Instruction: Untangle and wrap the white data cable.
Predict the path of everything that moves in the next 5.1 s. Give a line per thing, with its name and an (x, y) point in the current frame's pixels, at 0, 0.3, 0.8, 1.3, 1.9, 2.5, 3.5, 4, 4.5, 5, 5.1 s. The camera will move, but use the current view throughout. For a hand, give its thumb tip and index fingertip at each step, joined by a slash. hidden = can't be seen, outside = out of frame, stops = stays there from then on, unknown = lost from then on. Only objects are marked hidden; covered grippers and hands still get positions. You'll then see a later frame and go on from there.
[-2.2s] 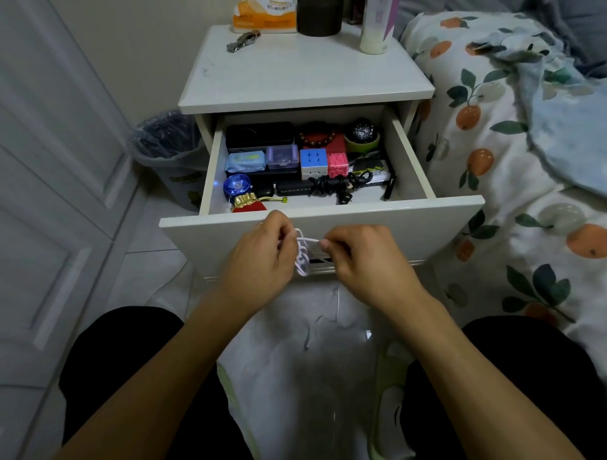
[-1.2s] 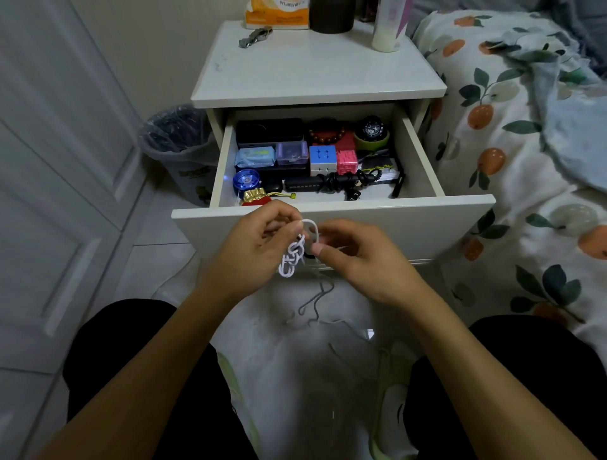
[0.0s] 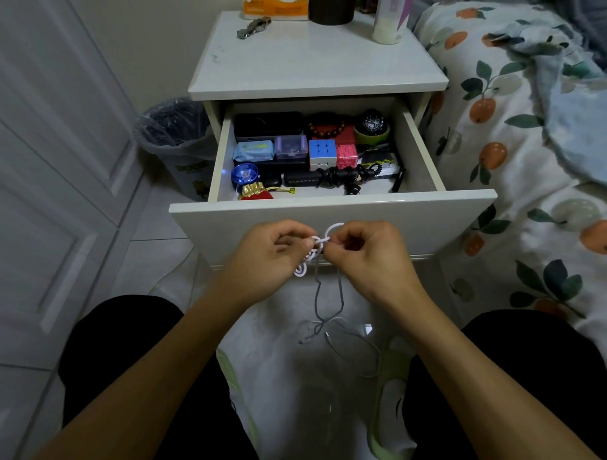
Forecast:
white data cable: (314, 251) (321, 249) (318, 259) (302, 253) (311, 237) (309, 235) (304, 241) (316, 249) (308, 246) (298, 242) (300, 244)
left hand: (310, 240)/(320, 237) (314, 237)/(319, 236) (311, 233)/(311, 238) (298, 214)/(300, 227) (307, 221)/(306, 227) (305, 220)/(303, 228) (302, 221)/(304, 229) (312, 230)/(312, 238) (308, 227)/(313, 229) (301, 233)/(312, 216) (299, 238)/(310, 221)
right hand: (321, 244)/(326, 256) (320, 243)/(328, 252) (320, 228)/(319, 243) (334, 219)/(326, 237) (353, 203)/(357, 234) (366, 213)/(364, 226) (353, 227)/(349, 224) (316, 247)/(313, 245) (345, 246)/(338, 235) (337, 231)/(326, 239) (341, 228)/(332, 235)

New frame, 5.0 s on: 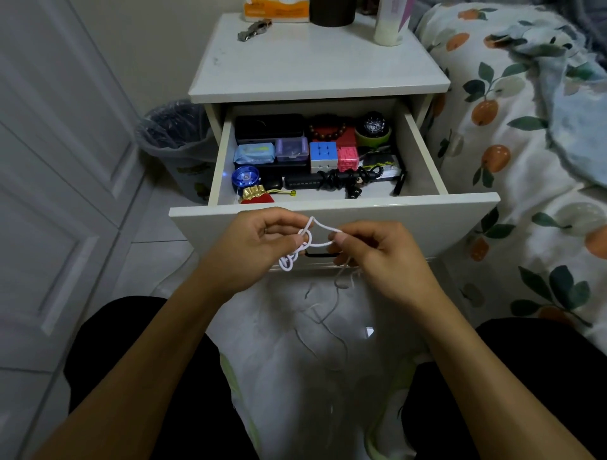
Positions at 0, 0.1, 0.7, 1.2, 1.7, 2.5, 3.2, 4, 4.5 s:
white data cable: (299, 247) (300, 249) (303, 265) (308, 263) (314, 257) (320, 258) (323, 268) (312, 261) (315, 255)
left hand: (301, 238)/(313, 221) (300, 243)/(311, 225) (307, 257)/(305, 243) (310, 247)/(300, 237) (303, 243)/(316, 239) (292, 233)/(301, 211) (277, 232)/(291, 233) (302, 262)/(316, 254) (276, 237)/(285, 242)
right hand: (338, 235)/(327, 243) (342, 232)/(333, 239) (316, 252)/(309, 257) (325, 245)/(324, 241) (327, 236)/(327, 246) (335, 231)/(335, 241) (334, 238)/(333, 245) (326, 247)/(322, 253) (329, 245)/(327, 250)

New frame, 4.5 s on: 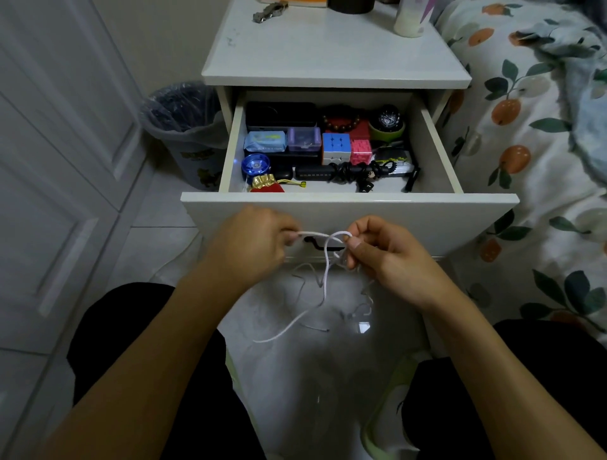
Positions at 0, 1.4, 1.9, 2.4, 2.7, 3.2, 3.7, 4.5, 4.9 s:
white data cable: (330, 248) (334, 252) (331, 255) (326, 256) (328, 255) (338, 248) (329, 258) (353, 215) (345, 225)
left hand: (290, 228)/(299, 233) (329, 254)/(337, 246) (309, 240)/(309, 247) (298, 233)/(302, 242) (300, 239)/(306, 233) (262, 217)/(269, 218) (331, 259)/(336, 244) (310, 240)/(321, 244) (335, 232)/(326, 208)
right hand: (346, 239)/(343, 244) (344, 237)/(340, 241) (341, 243)/(339, 247) (345, 241)/(341, 250) (344, 243)/(342, 252) (365, 229)/(362, 242) (341, 241)/(338, 249) (356, 226)/(356, 202) (351, 226)/(345, 240)

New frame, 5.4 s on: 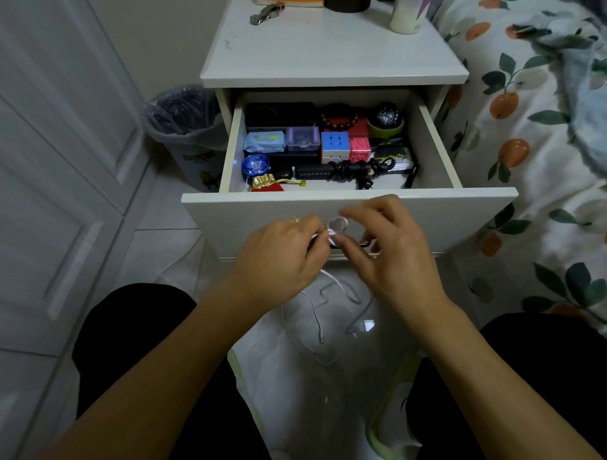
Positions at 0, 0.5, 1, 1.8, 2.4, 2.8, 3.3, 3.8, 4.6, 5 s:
white data cable: (335, 230) (335, 227) (334, 222) (333, 236) (327, 245) (327, 251) (317, 252) (316, 250) (321, 252) (309, 251)
left hand: (327, 232)/(321, 239) (325, 216)/(336, 226) (312, 214)/(322, 232) (322, 217)/(329, 222) (317, 220)/(324, 224) (321, 224)/(326, 228) (311, 225)/(317, 230) (307, 225)/(311, 230) (311, 226)/(314, 231) (297, 222)/(302, 228)
right hand: (335, 234)/(339, 213) (348, 222)/(350, 227) (349, 220)/(350, 219) (341, 228)/(340, 226) (345, 236)/(339, 234) (343, 240)/(336, 239) (377, 231)/(372, 233) (363, 230)/(360, 229) (345, 234)/(344, 225) (365, 222)/(368, 235)

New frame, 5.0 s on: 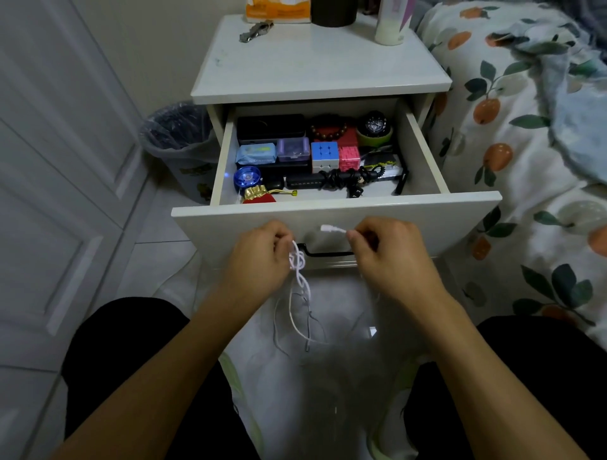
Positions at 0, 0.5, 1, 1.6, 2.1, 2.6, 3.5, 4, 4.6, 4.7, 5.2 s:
white data cable: (298, 260) (303, 236) (310, 244) (307, 251) (302, 265) (301, 259) (311, 242) (318, 248) (323, 257) (321, 262) (305, 260)
left hand: (286, 232)/(290, 238) (279, 214)/(289, 211) (289, 220)/(300, 221) (287, 226)/(284, 251) (295, 233)/(281, 255) (289, 250)/(280, 262) (303, 247)/(308, 235) (308, 250)/(316, 243) (309, 250)/(318, 239) (312, 262)/(326, 253) (302, 251)/(311, 246)
right hand: (351, 230)/(354, 243) (307, 254)/(308, 235) (336, 232)/(326, 234) (332, 245)/(334, 257) (308, 260)/(299, 271) (325, 261)/(348, 273) (332, 239)/(320, 233) (328, 244)/(321, 242) (330, 248)/(331, 245) (326, 256)/(328, 253) (325, 253)/(335, 252)

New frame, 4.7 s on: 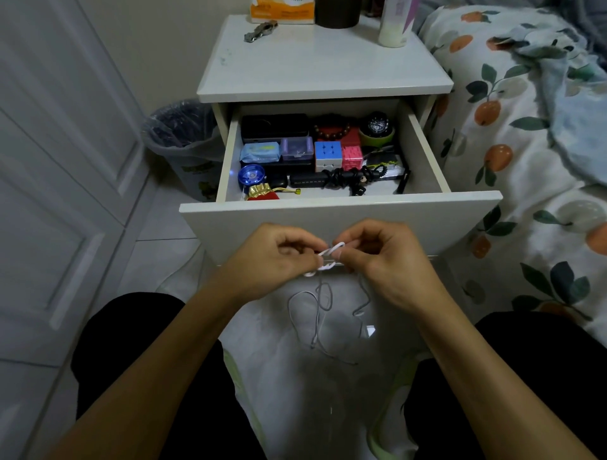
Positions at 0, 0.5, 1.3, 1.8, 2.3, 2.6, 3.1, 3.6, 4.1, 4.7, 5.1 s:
white data cable: (327, 258) (312, 256) (314, 254) (309, 283) (308, 280) (310, 277) (320, 272) (318, 270) (311, 277) (320, 271) (315, 270)
left hand: (318, 258)/(332, 249) (309, 247)/(317, 242) (303, 241)/(319, 227) (318, 260)/(323, 259) (309, 246)/(315, 256) (317, 253)/(328, 245) (282, 235)/(294, 231) (294, 241)/(297, 236) (319, 254)/(324, 257) (280, 244)/(282, 240) (292, 250)/(294, 243)
right hand: (332, 252)/(334, 249) (331, 249)/(342, 248) (327, 259)/(334, 258) (328, 265)/(331, 262) (328, 257)/(332, 255) (327, 255)/(331, 253) (336, 251)/(340, 250) (334, 253)/(339, 251) (325, 257)/(329, 256) (334, 254)/(338, 251) (330, 256)/(333, 255)

